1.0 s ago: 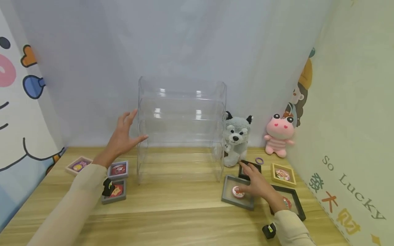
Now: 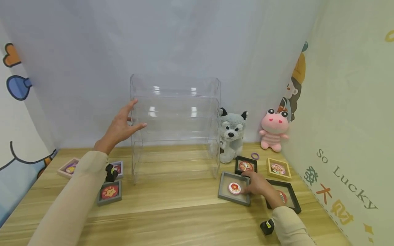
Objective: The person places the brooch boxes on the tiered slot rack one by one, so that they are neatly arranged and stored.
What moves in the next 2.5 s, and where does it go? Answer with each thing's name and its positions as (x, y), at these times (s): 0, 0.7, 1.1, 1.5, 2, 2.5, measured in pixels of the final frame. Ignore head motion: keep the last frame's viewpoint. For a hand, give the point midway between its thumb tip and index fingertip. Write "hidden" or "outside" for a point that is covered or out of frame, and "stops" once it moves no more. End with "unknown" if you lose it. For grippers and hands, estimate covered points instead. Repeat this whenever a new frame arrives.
large gray brooch box with red flower badge: (235, 189) (236, 187) (236, 187) (238, 184) (238, 167) (229, 133)
right hand: (236, 180) (241, 180) (240, 179) (241, 174) (242, 156) (235, 124)

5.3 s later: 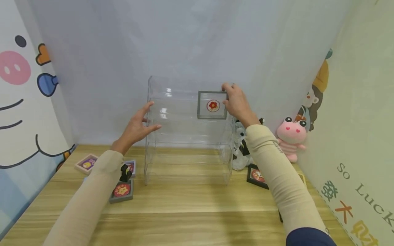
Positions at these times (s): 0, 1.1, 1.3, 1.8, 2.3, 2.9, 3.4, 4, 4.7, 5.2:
large black brooch box with Christmas tree badge: (281, 217) (281, 217) (281, 217) (281, 217) (281, 217) (281, 217) (281, 217) (296, 207) (296, 208) (286, 204)
right hand: (219, 97) (228, 97) (236, 102) (260, 136) (277, 168) (290, 189) (292, 196) (293, 197) (292, 198) (286, 194)

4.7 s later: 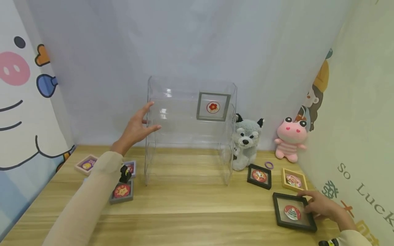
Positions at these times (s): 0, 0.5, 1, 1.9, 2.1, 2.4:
large black brooch box with Christmas tree badge: (294, 212) (286, 208) (265, 171) (213, 102) (199, 94) (183, 89)
right hand: (292, 198) (285, 194) (267, 160) (221, 94) (207, 86) (190, 80)

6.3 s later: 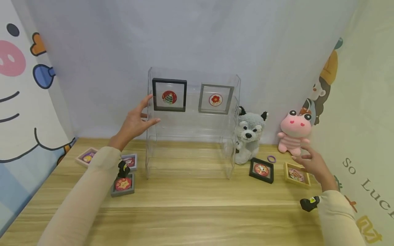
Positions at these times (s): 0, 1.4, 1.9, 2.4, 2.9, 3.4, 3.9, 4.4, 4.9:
yellow brooch box with pink badge: (297, 175) (296, 175) (296, 175) (296, 175) (303, 166) (291, 140) (258, 118) (225, 109) (212, 113)
right hand: (289, 149) (295, 171) (295, 171) (297, 170) (302, 162) (291, 135) (259, 113) (228, 105) (214, 107)

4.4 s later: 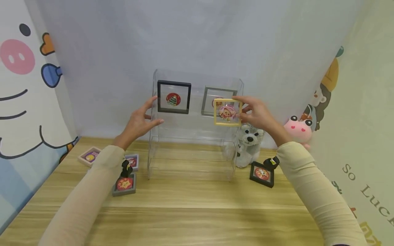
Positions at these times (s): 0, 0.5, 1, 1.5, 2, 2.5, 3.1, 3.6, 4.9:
yellow brooch box with pink badge: (228, 112) (215, 115) (212, 122) (212, 123) (215, 124) stops
right hand: (231, 108) (217, 110) (213, 116) (213, 117) (218, 117) (220, 118) (244, 111) (262, 139) (262, 170)

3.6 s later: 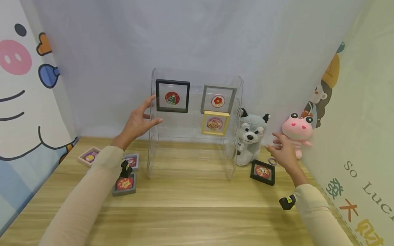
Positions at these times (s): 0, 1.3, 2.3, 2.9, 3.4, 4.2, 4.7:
small black brooch box with red badge: (262, 172) (263, 172) (265, 169) (275, 156) (258, 135) (198, 114) (181, 116)
right hand: (263, 138) (263, 168) (267, 165) (275, 150) (261, 130) (204, 109) (186, 110)

